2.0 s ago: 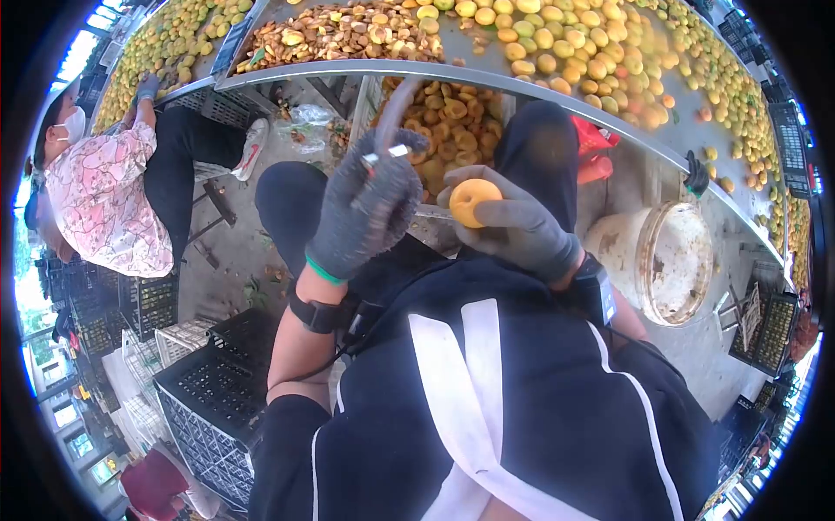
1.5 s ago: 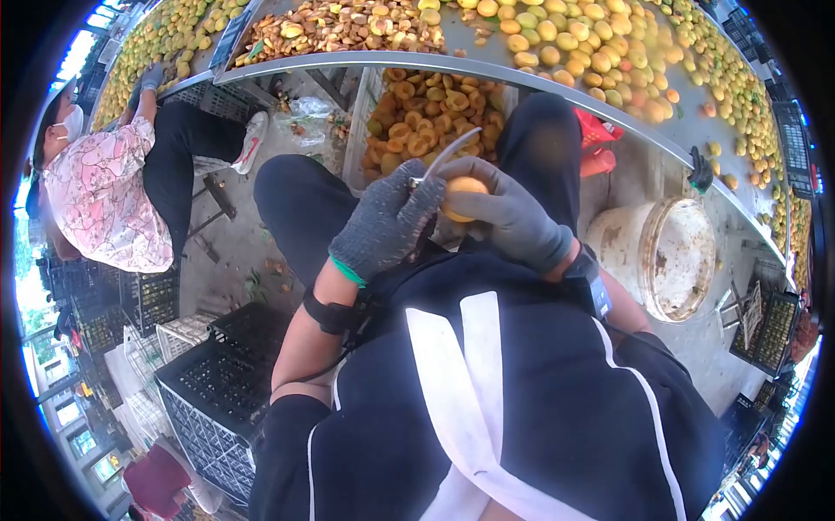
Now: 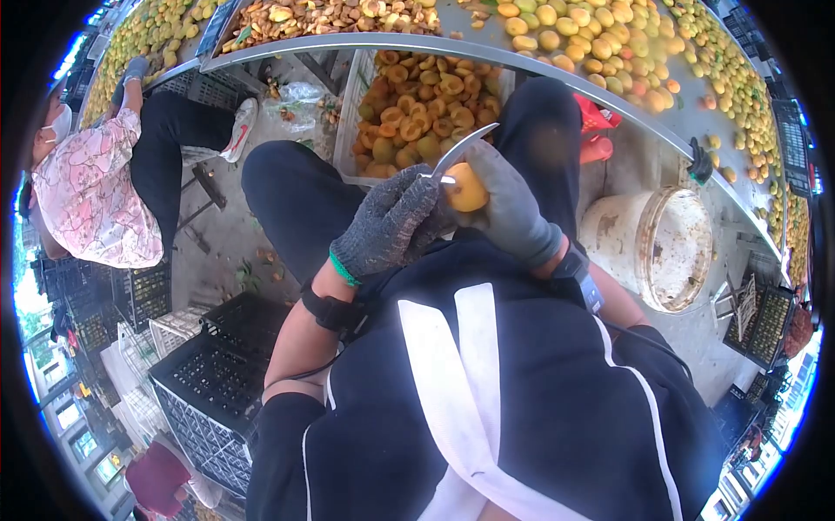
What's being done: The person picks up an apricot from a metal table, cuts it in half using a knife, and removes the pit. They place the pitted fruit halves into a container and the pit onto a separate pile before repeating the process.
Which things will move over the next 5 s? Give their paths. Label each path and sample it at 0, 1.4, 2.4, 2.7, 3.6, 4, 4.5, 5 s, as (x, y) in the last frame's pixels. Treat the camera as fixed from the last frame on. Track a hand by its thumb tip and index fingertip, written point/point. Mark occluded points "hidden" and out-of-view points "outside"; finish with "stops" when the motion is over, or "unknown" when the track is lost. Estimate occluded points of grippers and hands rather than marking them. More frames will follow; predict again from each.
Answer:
curved knife with red handle: (434, 178) (439, 217) (444, 211) (450, 209) (420, 172) (432, 197) (437, 211) (438, 206)
orange apricot with red blush: (466, 188) (466, 198) (465, 196) (468, 195) (510, 131) (485, 149) (477, 167) (474, 170)
left hand: (434, 192)/(443, 193) (459, 230)/(458, 216) (461, 227)/(462, 189) (473, 227)/(472, 189) (449, 192)/(433, 154) (461, 218)/(443, 187) (442, 219)/(447, 196) (454, 216)/(462, 200)
right hand: (482, 145)/(450, 159) (476, 159)/(453, 168) (483, 159)/(462, 166) (486, 168)/(467, 159) (553, 110)/(494, 91) (493, 176)/(471, 107) (490, 197)/(465, 131) (474, 207)/(454, 138)

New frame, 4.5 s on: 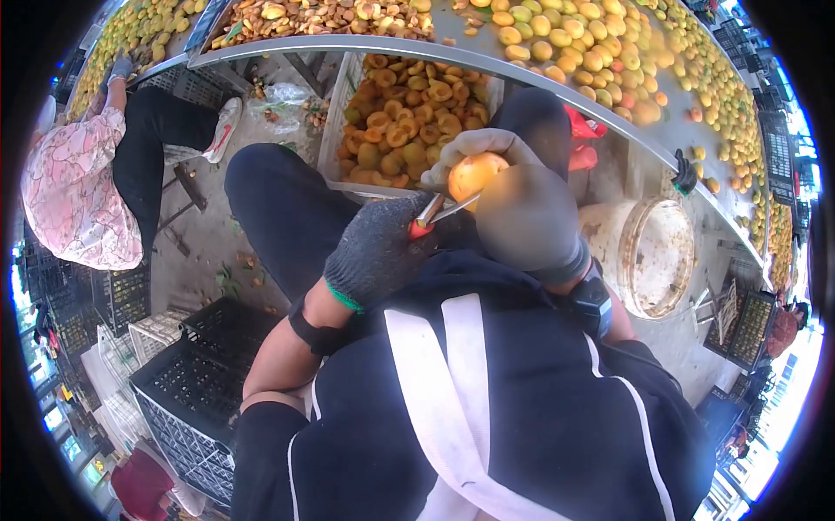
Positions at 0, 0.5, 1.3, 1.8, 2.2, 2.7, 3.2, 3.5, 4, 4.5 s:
curved knife with red handle: (428, 221) (430, 217) (428, 177) (424, 170) (420, 174) (415, 171) (349, 175) (371, 175) (387, 176) (360, 166)
orange apricot with red blush: (478, 181) (474, 184) (457, 150) (448, 141) (443, 143) (440, 148) (443, 159) (404, 175) (419, 171) (443, 134)
yellow-orange apricot half: hidden hidden hidden hidden hidden hidden hidden (441, 200) (446, 207) (465, 170)
left hand: (433, 230)/(438, 207) (446, 227)/(455, 211) (444, 195)/(433, 184) (433, 183)/(428, 169) (436, 185)/(422, 177) (419, 183)/(414, 167) (396, 214)/(388, 174) (420, 192)/(412, 144) (428, 196)/(419, 144) (409, 195)/(398, 139)
right hand: (490, 212)/(467, 144) (472, 221)/(455, 150) (459, 162)/(439, 120) (475, 144)/(434, 113) (457, 147)/(426, 127) (444, 180)/(431, 107) (447, 171)/(435, 136) (430, 192)/(412, 158) (434, 175)/(410, 160) (444, 153)/(437, 123)

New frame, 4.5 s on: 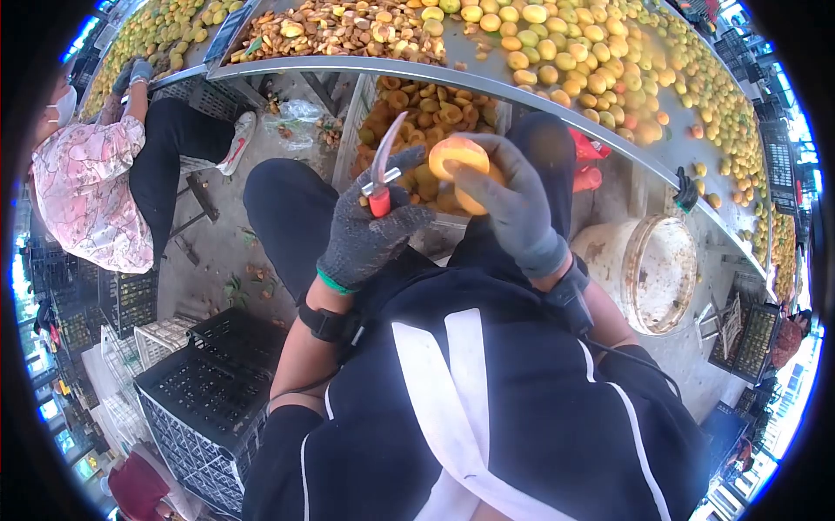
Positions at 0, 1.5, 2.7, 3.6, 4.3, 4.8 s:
curved knife with red handle: (380, 186) (432, 213) (412, 189) (381, 158) (395, 161) (375, 161)
orange apricot with red blush: (458, 159) hidden (427, 193) (420, 169) (427, 160) (419, 171)
yellow-orange apricot half: (478, 193) hidden (454, 220) (472, 185) (464, 191) (489, 197)
left hand: (425, 214)/(415, 162) (433, 225)/(441, 175) (443, 218)/(437, 164) (431, 190)/(417, 148) (441, 197)/(432, 138) (423, 181)/(423, 138)
right hand: (459, 177)/(452, 148) (426, 216)/(418, 195) (454, 190)/(438, 169) (477, 155)/(462, 154) (452, 185)/(441, 173) (494, 165)/(472, 160)

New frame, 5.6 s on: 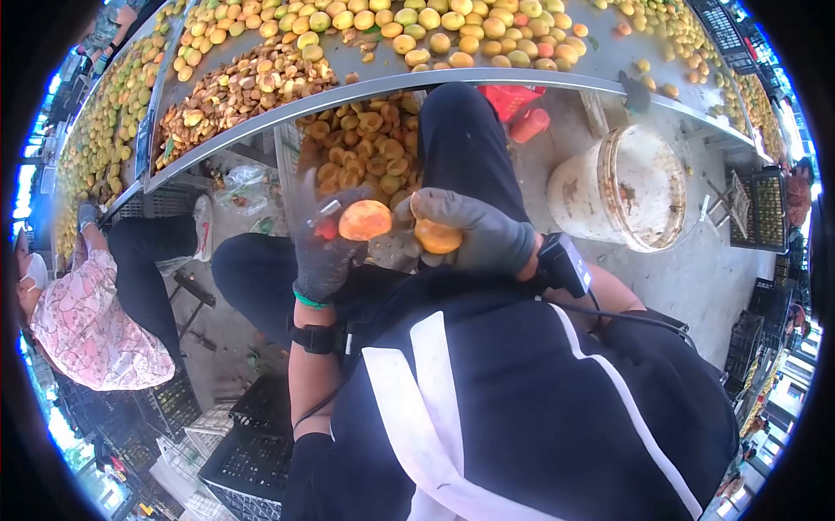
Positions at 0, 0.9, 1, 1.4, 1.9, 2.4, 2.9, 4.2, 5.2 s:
curved knife with red handle: (325, 219) (447, 244) (451, 249) (431, 243) (264, 233) (251, 243) (249, 230) (219, 217) (172, 276)
orange apricot with red blush: (364, 220) (476, 253) (477, 254) (446, 243) (380, 139) (329, 127) (296, 199) hidden (290, 151)
yellow-orange apricot half: (438, 234) (528, 257) (524, 257) (495, 264) (410, 175) hidden hidden hidden hidden
left hand: (363, 223)/(349, 191) (456, 245)/(483, 217) (460, 247)/(488, 214) (423, 242)/(447, 210) (316, 216)/(309, 198) (284, 229)/(285, 219) (274, 217)/(286, 207) (234, 198)/(243, 186) (180, 253)/(191, 243)
right hand: (429, 196)/(401, 220) (538, 227)/(497, 242) (531, 229)/(494, 242) (483, 240)/(453, 255) (412, 134)/(378, 139) (335, 118)/(327, 117) (320, 224)/(310, 222) (283, 73)/(275, 71) (294, 131)/(275, 155)

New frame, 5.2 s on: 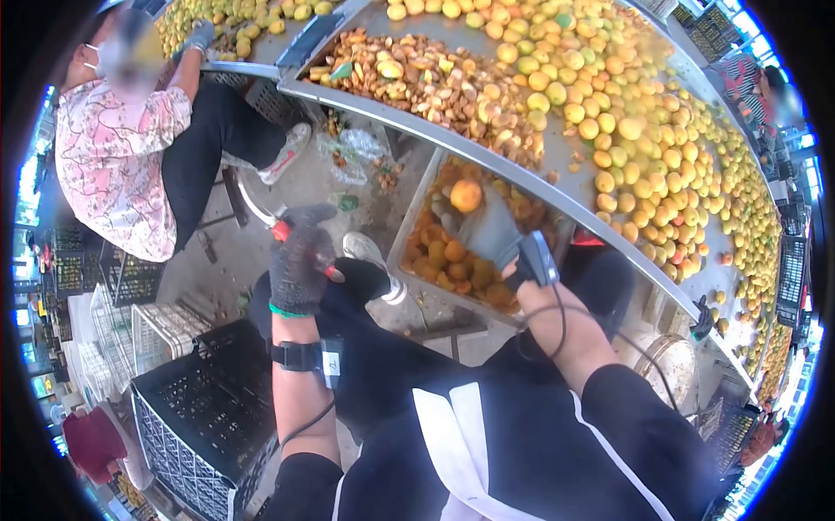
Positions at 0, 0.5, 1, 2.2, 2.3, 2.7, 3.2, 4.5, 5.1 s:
curved knife with red handle: (278, 227) (327, 211) (326, 232) (345, 218) (346, 218) (353, 222) (356, 221) (370, 227) (378, 226)
orange apricot with red blush: (466, 195) (457, 109) (507, 67) (511, 59) (509, 59) (507, 74) (520, 105) (515, 132) (528, 130)
left hand: (309, 214)/(324, 209) (360, 209)/(367, 206) (358, 233)/(362, 234) (380, 224)/(383, 227) (381, 227)/(384, 228) (386, 230)/(389, 228) (389, 233)/(391, 231) (402, 238)/(403, 235) (407, 243)/(408, 240)
right hand: (482, 181)/(449, 186) (465, 131)/(442, 82) (498, 71)/(497, 60) (557, 50)/(516, 42) (560, 52)/(514, 44) (559, 59)/(507, 55) (545, 89)/(521, 86) (515, 150)/(511, 122) (568, 129)/(532, 114)

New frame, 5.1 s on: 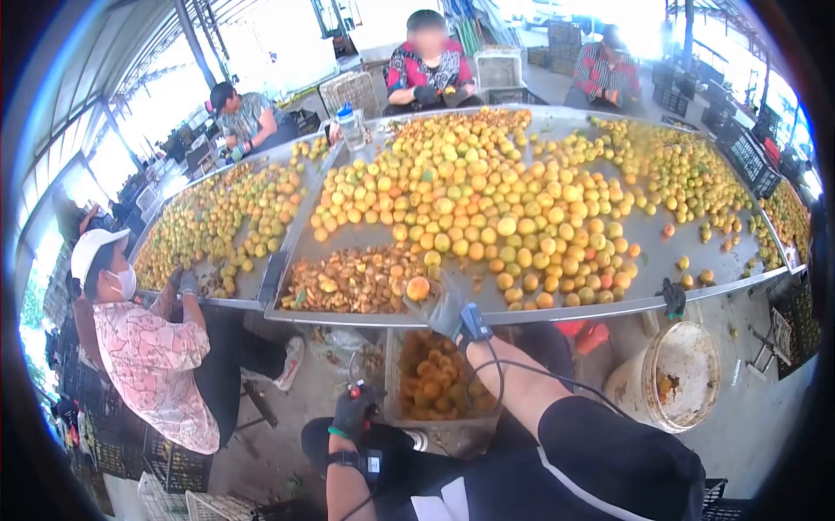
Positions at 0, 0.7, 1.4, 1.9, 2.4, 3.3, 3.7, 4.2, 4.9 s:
orange apricot with red blush: (417, 288) (505, 233) (509, 246) (506, 248) (504, 233) (445, 258) (398, 251) (391, 258) (415, 239)
right hand: (441, 271)/(417, 275) (541, 227)/(508, 221) (533, 236)/(516, 234) (507, 246)/(508, 236) (531, 219)/(505, 218) (448, 245)/(445, 247) (427, 226)/(397, 238) (416, 230)/(388, 246) (437, 223)/(388, 225)

